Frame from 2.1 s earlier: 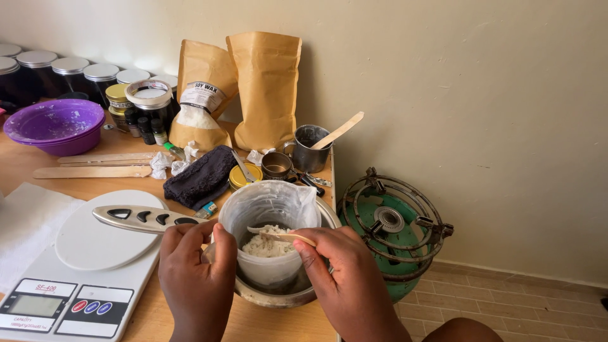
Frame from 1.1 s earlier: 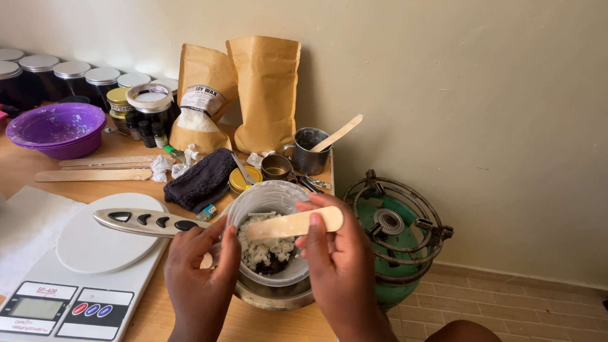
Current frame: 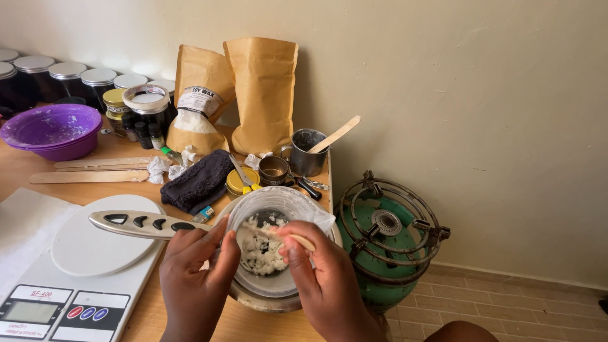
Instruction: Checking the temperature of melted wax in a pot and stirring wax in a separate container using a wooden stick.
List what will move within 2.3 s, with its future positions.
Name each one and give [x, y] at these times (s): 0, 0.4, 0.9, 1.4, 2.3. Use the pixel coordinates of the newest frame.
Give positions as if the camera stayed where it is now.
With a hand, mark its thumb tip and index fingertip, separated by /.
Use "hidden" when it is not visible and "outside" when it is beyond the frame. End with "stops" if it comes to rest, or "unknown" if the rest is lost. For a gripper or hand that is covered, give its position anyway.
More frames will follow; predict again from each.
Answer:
flat wooden stirring stick: [283, 237] [298, 248] [299, 251] [291, 239] [285, 252]
right hand: [289, 245]/[280, 234] [318, 241]/[306, 236] [298, 251]/[286, 247] [299, 239]/[292, 240] [286, 252]/[277, 250]

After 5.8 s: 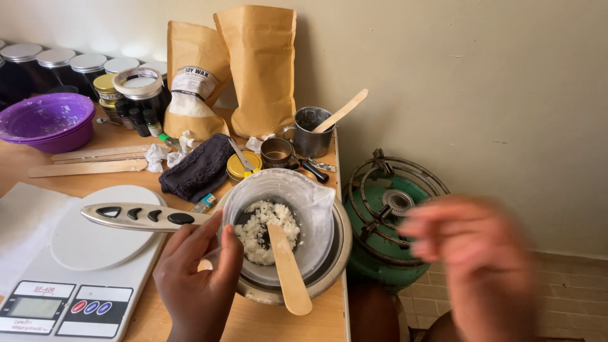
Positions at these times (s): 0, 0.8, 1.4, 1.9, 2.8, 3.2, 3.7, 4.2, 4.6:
translucent plastic measuring jug with wax: [276, 227] [270, 234] [269, 226] [271, 230] [270, 228] [270, 230] [266, 231] [258, 226] [260, 231]
flat wooden stirring stick: [288, 269] [285, 219] [285, 247] [302, 209] [301, 210] [273, 238] [291, 239] [306, 218] [220, 217]
left hand: [226, 230]/[222, 209] [225, 232]/[222, 214] [221, 227]/[221, 208] [223, 229]/[220, 212] [222, 229]/[221, 212] [222, 229]/[221, 211] [218, 231]/[218, 214] [205, 228]/[212, 217] [199, 225]/[212, 223]
right hand: [496, 263]/[440, 226] [299, 208]/[281, 205] [299, 249]/[272, 251] [308, 210]/[298, 211] [310, 216]/[301, 214] [274, 234]/[272, 240] [287, 217]/[284, 225] [291, 248]/[295, 217] [305, 243]/[289, 244]

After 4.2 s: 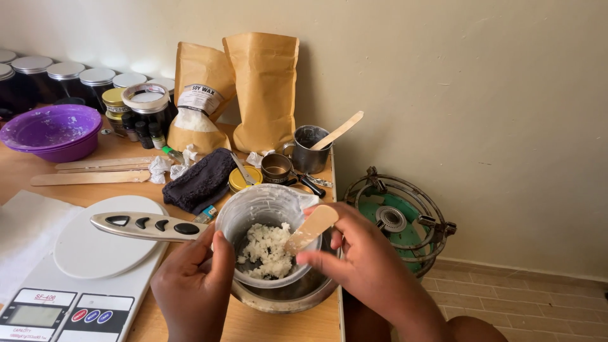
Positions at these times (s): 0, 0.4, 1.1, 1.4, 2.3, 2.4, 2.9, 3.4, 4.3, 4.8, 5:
translucent plastic measuring jug with wax: [267, 236] [268, 240] [271, 235] [269, 236] [274, 235] [275, 230] [280, 236] [284, 236] [275, 237] [279, 240] [273, 236]
flat wooden stirring stick: [311, 229] [231, 226] [231, 226] [231, 226] [231, 226] [231, 226] [250, 240] [276, 240] [323, 241] [312, 238] [308, 243]
left hand: [217, 237]/[223, 226] [212, 234]/[222, 232] [203, 233]/[196, 225] [204, 231]/[202, 222] [218, 235]/[219, 230] [222, 238]/[223, 230] [234, 244]/[241, 253] [232, 249]/[241, 249] [232, 241]/[230, 228] [231, 237]/[236, 228] [227, 237]/[233, 229]
right hand: [298, 256]/[301, 227] [310, 252]/[296, 252] [304, 213]/[284, 215] [300, 220]/[285, 219] [314, 267]/[302, 264] [314, 265]/[303, 263] [243, 281]/[246, 219] [241, 256]/[237, 235] [332, 249]/[322, 231] [314, 238]/[308, 227] [299, 239]/[293, 235]

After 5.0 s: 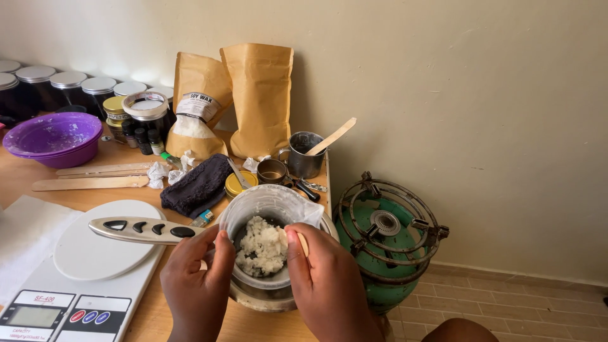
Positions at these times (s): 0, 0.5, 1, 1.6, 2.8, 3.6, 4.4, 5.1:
flat wooden stirring stick: [301, 243] [302, 225] [293, 240] hidden [280, 245] [279, 240] [305, 224] [298, 250]
left hand: [223, 237]/[228, 229] [225, 236]/[234, 232] [228, 237]/[233, 232] [226, 235]/[233, 230] [227, 236]/[233, 232] [226, 238]/[235, 238] stops
right hand: [290, 238]/[285, 235] [316, 222]/[305, 213] [299, 229]/[293, 227] [297, 251]/[285, 246] [292, 240]/[285, 239] [291, 228]/[276, 229] [317, 221]/[306, 216] [299, 240]/[297, 243]

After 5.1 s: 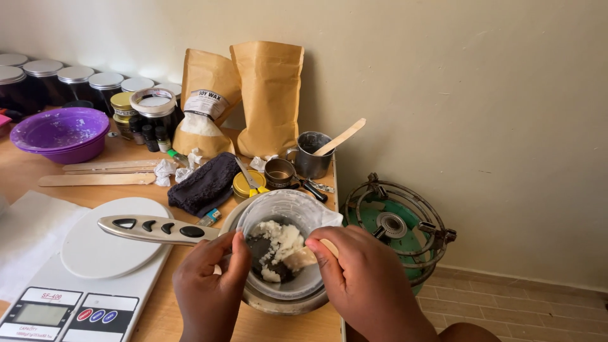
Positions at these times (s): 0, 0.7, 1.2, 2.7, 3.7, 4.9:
translucent plastic measuring jug with wax: [284, 243] [289, 246] [285, 245] [274, 240] [278, 231] [282, 250]
flat wooden stirring stick: [310, 253] [327, 229] [301, 249] [293, 249] [322, 228] [305, 233]
left hand: [240, 239]/[248, 242] [244, 240]/[249, 238] [241, 241]/[244, 237] [234, 235]/[237, 246] [239, 224]/[246, 210] [246, 236]/[256, 224]
right hand: [313, 244]/[311, 247] [354, 218]/[338, 213] [296, 233]/[323, 262] [286, 233]/[287, 237] [320, 231]/[326, 237] [300, 237]/[294, 241]

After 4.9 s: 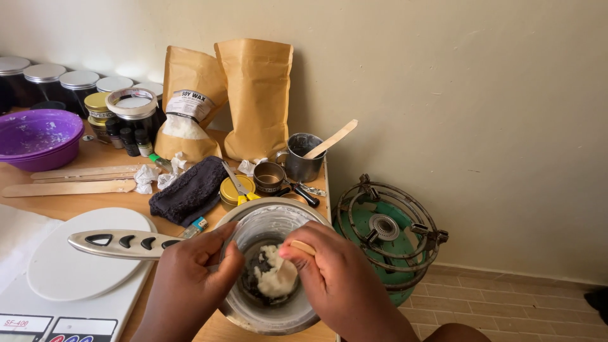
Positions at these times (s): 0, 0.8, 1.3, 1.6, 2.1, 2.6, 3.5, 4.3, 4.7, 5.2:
translucent plastic measuring jug with wax: [273, 263] [270, 263] [274, 263] [275, 261] [272, 257] [272, 253] [267, 252] [270, 256] stops
flat wooden stirring stick: [298, 248] [286, 247] [287, 275] [312, 237] [306, 248] [282, 272] [308, 251] [318, 248] [289, 247] hidden
left hand: [234, 250]/[244, 234] [230, 245]/[237, 232] [231, 245]/[240, 248] [231, 245]/[236, 231] [227, 245]/[235, 229] [226, 243]/[233, 230] stops
right hand: [292, 253]/[286, 257] [302, 229]/[285, 236] [280, 273]/[277, 275] [333, 216]/[315, 224] [300, 254]/[289, 255] [287, 253]/[281, 256] [311, 240]/[301, 243] [322, 240]/[311, 233] [288, 240]/[278, 238] [297, 261]/[280, 257]

